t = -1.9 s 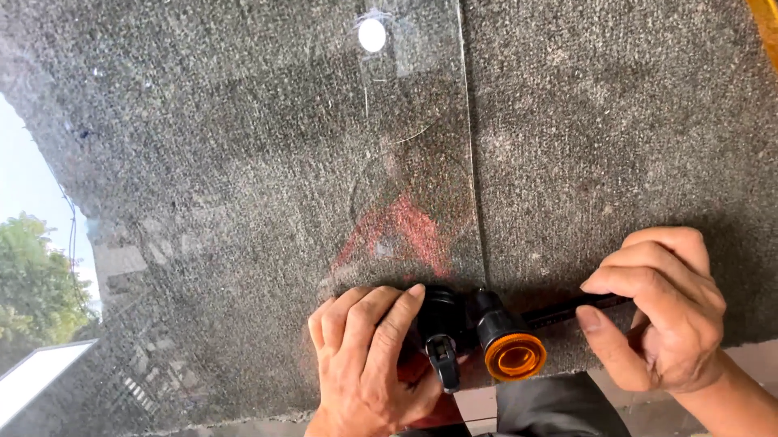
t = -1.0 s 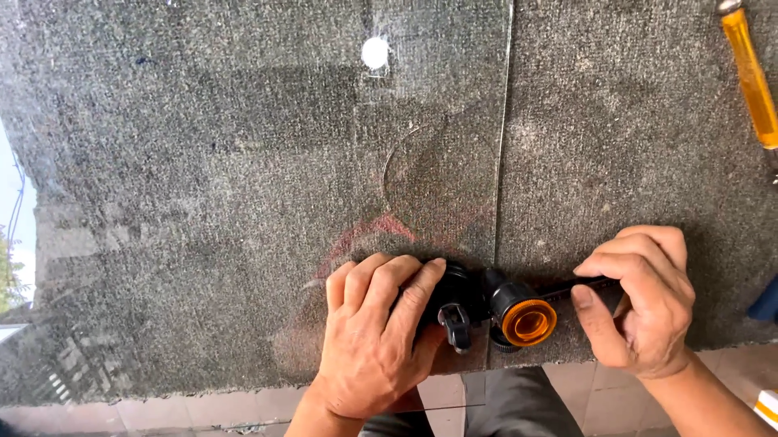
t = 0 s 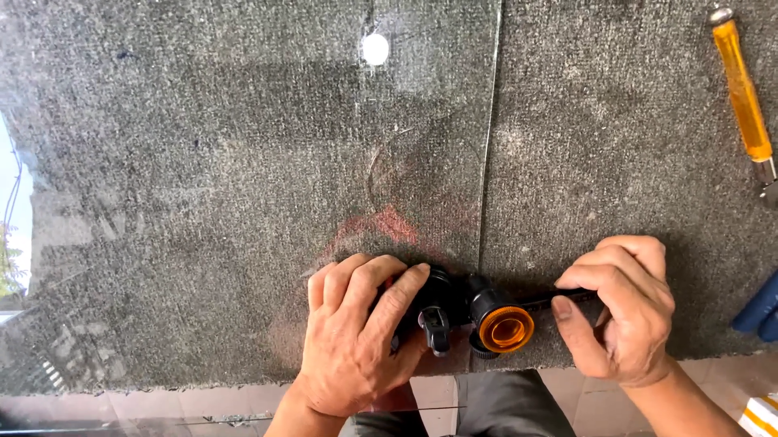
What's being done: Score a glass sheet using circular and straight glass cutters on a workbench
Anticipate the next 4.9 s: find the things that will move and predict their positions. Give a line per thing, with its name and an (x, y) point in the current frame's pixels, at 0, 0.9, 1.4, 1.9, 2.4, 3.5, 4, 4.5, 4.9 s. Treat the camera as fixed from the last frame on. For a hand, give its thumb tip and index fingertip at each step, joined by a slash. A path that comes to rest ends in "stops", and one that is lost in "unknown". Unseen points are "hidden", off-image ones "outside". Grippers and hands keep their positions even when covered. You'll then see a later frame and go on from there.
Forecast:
black circular glass cutter with orange knob: (484, 310) (449, 257) (494, 298) (482, 310) (484, 317) (439, 323) (483, 335) stops
left hand: (417, 317)/(423, 268) (437, 333)/(414, 271) (435, 329)/(420, 270) (426, 326)/(413, 267) (425, 325)/(417, 264) (426, 318)/(413, 266) unknown
right hand: (559, 296)/(562, 286) (438, 165)/(444, 100) (594, 295)/(594, 302) (562, 310)/(567, 317) (574, 316)/(589, 318) (403, 301)/(449, 315) (761, 243)/(767, 233) (753, 154)/outside (721, 124)/(757, 104)

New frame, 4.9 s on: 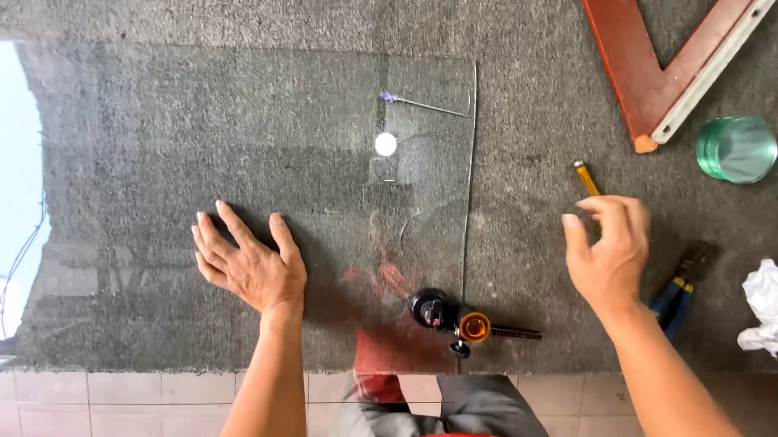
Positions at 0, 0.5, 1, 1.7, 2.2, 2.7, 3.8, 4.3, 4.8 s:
thin metal swab with purple tip: (423, 106) (418, 103) (489, 323) (446, 352) (413, 326) (450, 353) (500, 292) outside outside
right hand: (569, 215)/(582, 207) (453, 116)/(460, 107) (484, 365)/(474, 349) (452, 380)/(448, 381) (421, 362)/(417, 359) (451, 382)/(449, 379) (543, 305)/(536, 305) outside outside

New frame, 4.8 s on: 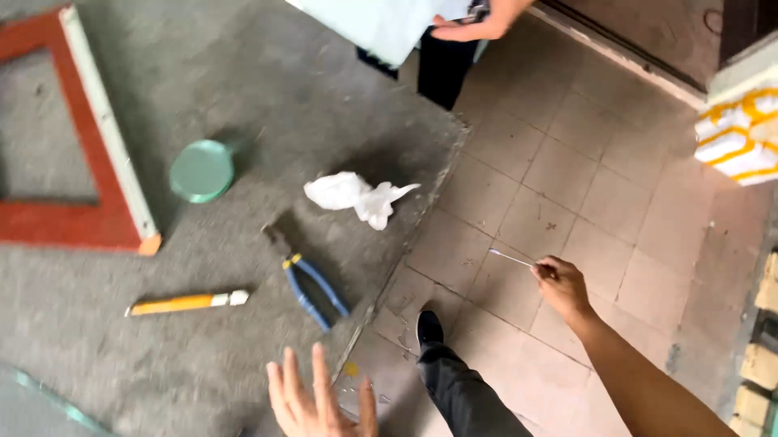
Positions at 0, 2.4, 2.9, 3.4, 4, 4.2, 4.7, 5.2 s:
thin metal swab with purple tip: (513, 259) hidden hidden (513, 231) outside outside outside outside
right hand: (535, 267)/(537, 274) (417, 136)/(428, 137) (459, 132)/(458, 138) (529, 257)/(527, 259) outside outside outside outside

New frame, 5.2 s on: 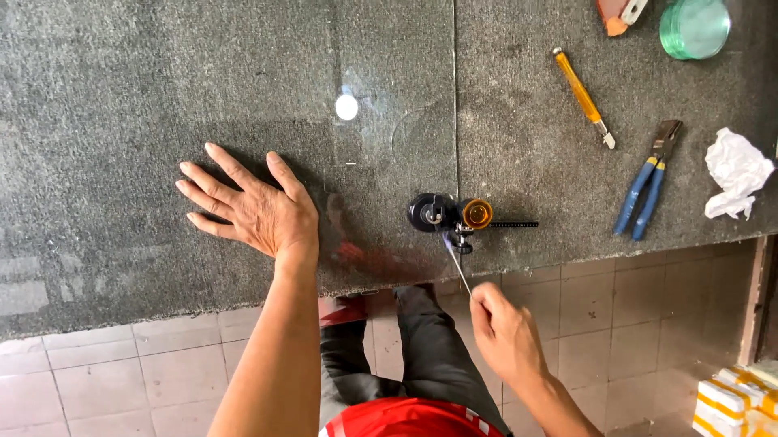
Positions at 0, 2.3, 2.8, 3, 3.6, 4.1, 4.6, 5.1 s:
black circular glass cutter with orange knob: (467, 216) (460, 225) (431, 227) (438, 227) (462, 228) (449, 237) (404, 231) (394, 263)
thin metal swab with purple tip: (458, 265) (427, 43) stops
right hand: (480, 303)/(479, 314) (524, 214)/(525, 210) (531, 223)/(516, 226) (529, 216)/(514, 225) (520, 216)/(524, 215) (471, 275)/(477, 290) (412, 253)/(424, 246) (404, 251)/(360, 221)

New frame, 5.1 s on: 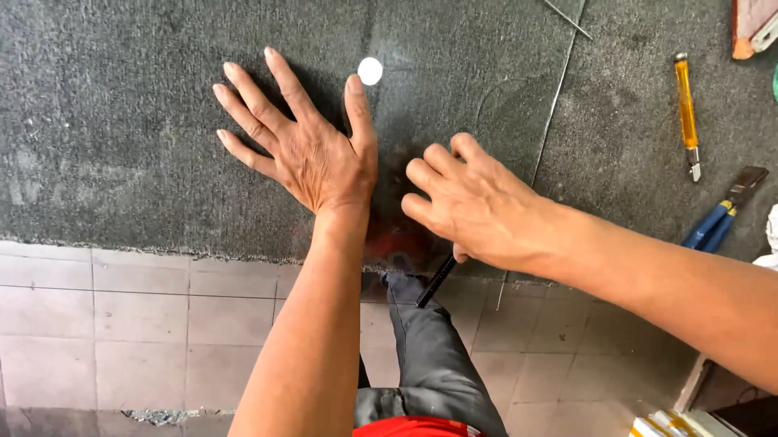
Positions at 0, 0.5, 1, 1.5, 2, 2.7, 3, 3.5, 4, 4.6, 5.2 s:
black circular glass cutter with orange knob: (452, 260) (481, 210) (539, 178) (540, 206) (529, 209) (524, 231) (515, 222) (477, 126) (390, 43) (390, 43) (402, 31)
yellow-handled straight glass cutter: (688, 117) (688, 117) (688, 117) (688, 117) (688, 117) (688, 117) (688, 117) (689, 112) (535, 227) (592, 201) (678, 146)
left hand: (351, 79)/(267, 54) (341, 87)/(253, 59) (361, 80)/(263, 49) (373, 83)/(274, 51) (372, 80)/(274, 47) (497, 233)/(506, 184) (498, 224)/(507, 185) (460, 156)/(447, 130) (412, 91)/(390, 77) (415, 88)/(393, 81) (423, 78)/(403, 67)
right hand: (463, 248)/(429, 203) (440, 199)/(452, 120) (560, 160)/(629, 128) (561, 217)/(613, 198) (547, 234)/(590, 219) (504, 208)/(514, 191) (505, 225)/(539, 213) (693, 127)/(712, 141) (547, 240)/(557, 231) (603, 210)/(615, 209) (677, 171)/(694, 168)

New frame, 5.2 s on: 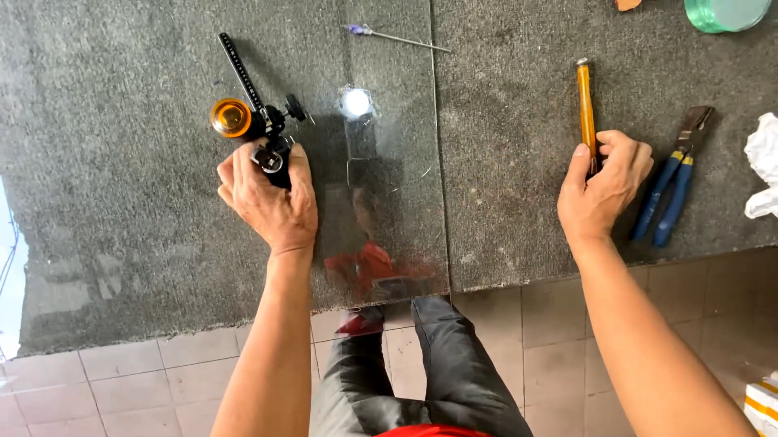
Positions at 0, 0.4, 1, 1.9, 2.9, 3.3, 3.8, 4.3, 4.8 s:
black circular glass cutter with orange knob: (259, 121) (250, 99) (365, 205) (431, 257) (447, 268) (457, 272) (454, 273) stops
yellow-handled straight glass cutter: (587, 119) (587, 123) (584, 121) (587, 148) stops
left hand: (294, 149)/(274, 147) (287, 131)/(267, 128) (381, 244)/(367, 235) (433, 293)/(425, 263) (421, 293)/(423, 247) (444, 295)/(416, 244) (404, 296)/(415, 249) (426, 272)/(413, 248) (434, 284)/(411, 247)
right hand: (583, 148)/(599, 140) (585, 152)/(601, 140) (583, 151)/(598, 141) (543, 193)/(560, 167) (506, 241)/(506, 235) (514, 262)/(517, 258) (514, 264)/(515, 256) (512, 270)/(516, 254) (510, 263)/(515, 250)

